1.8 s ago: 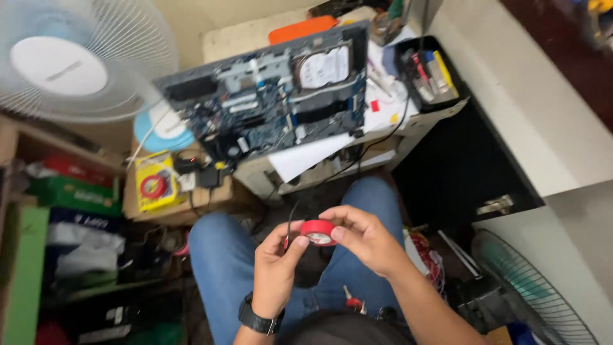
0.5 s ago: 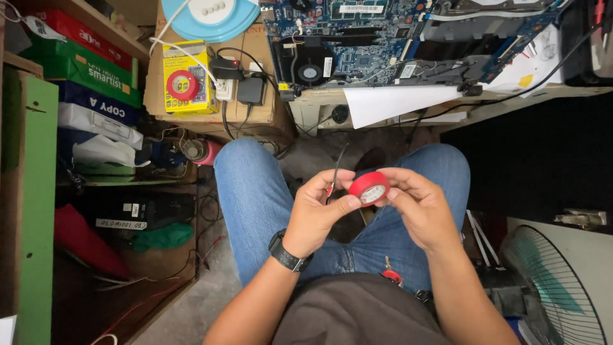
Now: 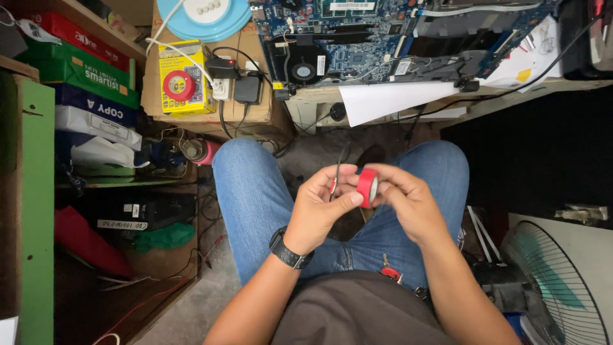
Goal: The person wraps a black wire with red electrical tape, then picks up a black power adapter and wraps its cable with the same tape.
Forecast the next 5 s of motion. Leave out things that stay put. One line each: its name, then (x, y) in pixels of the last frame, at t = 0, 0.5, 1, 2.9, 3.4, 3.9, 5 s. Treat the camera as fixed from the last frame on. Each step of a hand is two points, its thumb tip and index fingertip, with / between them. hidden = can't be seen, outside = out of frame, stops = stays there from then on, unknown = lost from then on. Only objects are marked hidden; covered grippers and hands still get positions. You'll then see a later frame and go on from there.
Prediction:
red electrical tape roll: (368, 188) (353, 191) (358, 187) hidden outside hidden hidden
red electrical tape roll: (178, 85) (178, 85) (178, 85) (178, 85) (178, 85) (178, 85) (164, 93)
thin black wire: (336, 180) (317, 173) (325, 172) hidden hidden hidden (216, 186)
left hand: (365, 197)/(355, 167) (337, 178)/(333, 162) (348, 180)/(340, 165) unknown
right hand: (382, 184)/(370, 167) (365, 186)/(364, 171) (389, 167)/(384, 182) unknown

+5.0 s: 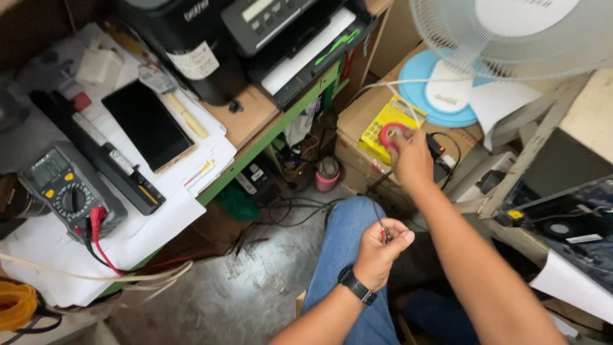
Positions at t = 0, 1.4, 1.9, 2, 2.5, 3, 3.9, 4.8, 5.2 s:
red electrical tape roll: (394, 135) outside (483, 331) outside outside outside outside outside outside
thin black wire: (383, 230) (460, 324) (444, 304) (460, 318) outside outside outside outside outside
left hand: (412, 234)/(405, 234) outside/(476, 315) (461, 326)/(464, 296) (473, 340)/(477, 308) outside outside outside outside outside
right hand: (389, 151)/(393, 143) outside outside outside outside outside outside outside outside

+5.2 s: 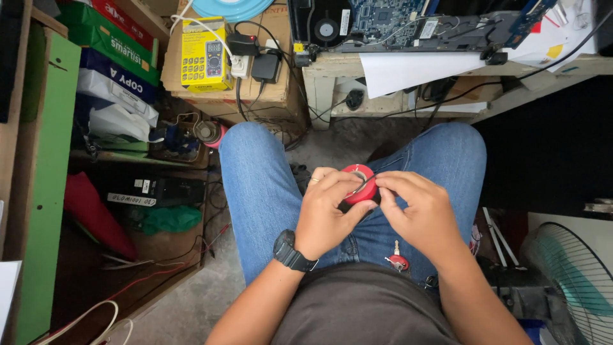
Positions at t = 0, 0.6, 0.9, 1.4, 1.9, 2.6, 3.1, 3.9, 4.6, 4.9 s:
red electrical tape roll: (358, 184) (357, 185) (360, 185) (361, 185) (361, 182) (383, 207) (377, 204) (385, 197) (375, 192) (373, 192)
thin black wire: (360, 187) (361, 190) (363, 189) (364, 189) (340, 186) (345, 183) (343, 184) (342, 166) (349, 173) (352, 173)
left hand: (373, 202)/(363, 186) (372, 203)/(363, 190) (373, 203)/(364, 190) (374, 204)/(366, 190) (362, 194)/(356, 187) (363, 191)/(363, 172) (354, 186)/(357, 186) (341, 171)/(354, 168) (346, 185)/(351, 161) (349, 186)/(354, 162)
right hand: (382, 186)/(377, 186) (379, 186)/(375, 189) (382, 183)/(378, 187) (383, 185)/(380, 188) (387, 187)/(381, 180) (389, 190)/(376, 182) (374, 212)/(378, 197) (380, 211)/(387, 209) (385, 194)/(375, 174) (382, 194)/(372, 174)

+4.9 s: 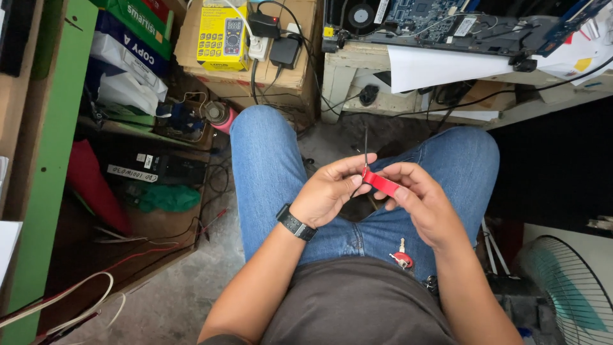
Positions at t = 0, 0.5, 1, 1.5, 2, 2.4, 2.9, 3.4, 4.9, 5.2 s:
red electrical tape roll: (387, 187) (387, 187) (386, 187) (392, 190) (377, 192) (372, 192) (392, 169) (389, 165) (378, 200) (371, 193)
thin black wire: (366, 167) (366, 168) (367, 169) (370, 176) (363, 187) (358, 193) (377, 197) (376, 190) (376, 184) (372, 188)
left hand: (362, 179)/(369, 156) (363, 179)/(370, 156) (364, 180)/(370, 157) (365, 178)/(369, 165) (372, 193)/(377, 176) (379, 201)/(383, 188) (378, 205)/(383, 168) (378, 199)/(381, 175) (368, 185)/(370, 183) (368, 193)/(373, 192)
right hand: (397, 189)/(387, 169) (396, 190)/(386, 169) (397, 190)/(387, 172) (384, 215)/(385, 211) (376, 222)/(376, 202) (379, 215)/(376, 203) (385, 192)/(391, 179) (382, 186)/(388, 175) (388, 186)/(380, 175) (387, 188)/(379, 190)

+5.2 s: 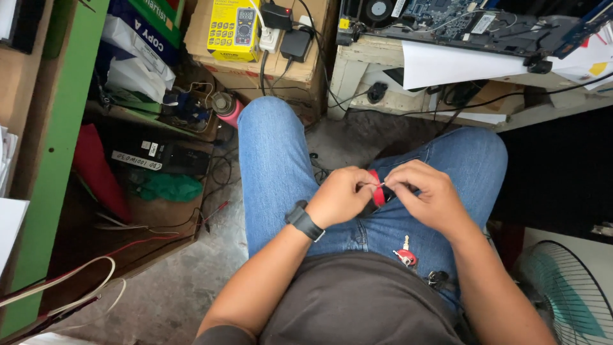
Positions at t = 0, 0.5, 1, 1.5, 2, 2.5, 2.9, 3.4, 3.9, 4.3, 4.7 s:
red electrical tape roll: (377, 190) (380, 210) (397, 220) (411, 187) (407, 169) (401, 168) (403, 166) (388, 179) (382, 185) (390, 204) (391, 212)
right hand: (393, 185)/(385, 187) (389, 201)/(380, 204) (399, 203)/(382, 202) (396, 180)/(395, 170) (392, 157)/(390, 173) (388, 159)/(389, 170) (395, 165)/(391, 173) (396, 173)/(393, 155) (402, 181)/(385, 177) (397, 195)/(389, 193) (398, 194)/(389, 195)

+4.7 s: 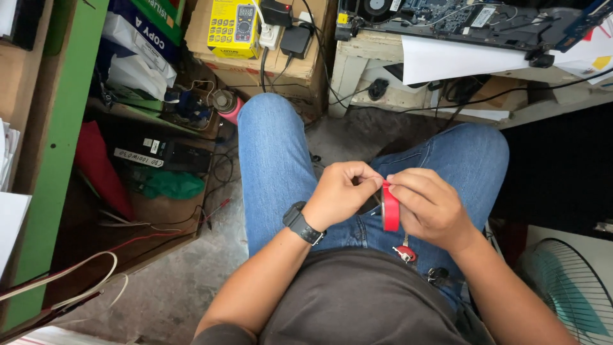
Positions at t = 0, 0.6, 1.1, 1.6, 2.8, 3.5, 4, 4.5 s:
red electrical tape roll: (390, 207) (419, 168) (410, 168) (403, 163) (381, 182) (386, 201) (413, 180) (409, 184)
thin black wire: (382, 181) (394, 180) (383, 182) (396, 184) (374, 174) (378, 174) (389, 182) (385, 185)
left hand: (376, 183)/(382, 181) (384, 179)/(397, 180) (384, 181)/(388, 184) (382, 180)/(390, 175) (370, 173)/(374, 173) (375, 171)/(379, 169) (383, 183)/(389, 181) (383, 186)/(383, 184)
right hand: (396, 190)/(387, 190) (406, 168)/(410, 169) (399, 169)/(401, 175) (396, 167)/(393, 177) (394, 181)/(382, 181) (391, 189)/(383, 183) (402, 173)/(402, 160) (397, 174)/(397, 164)

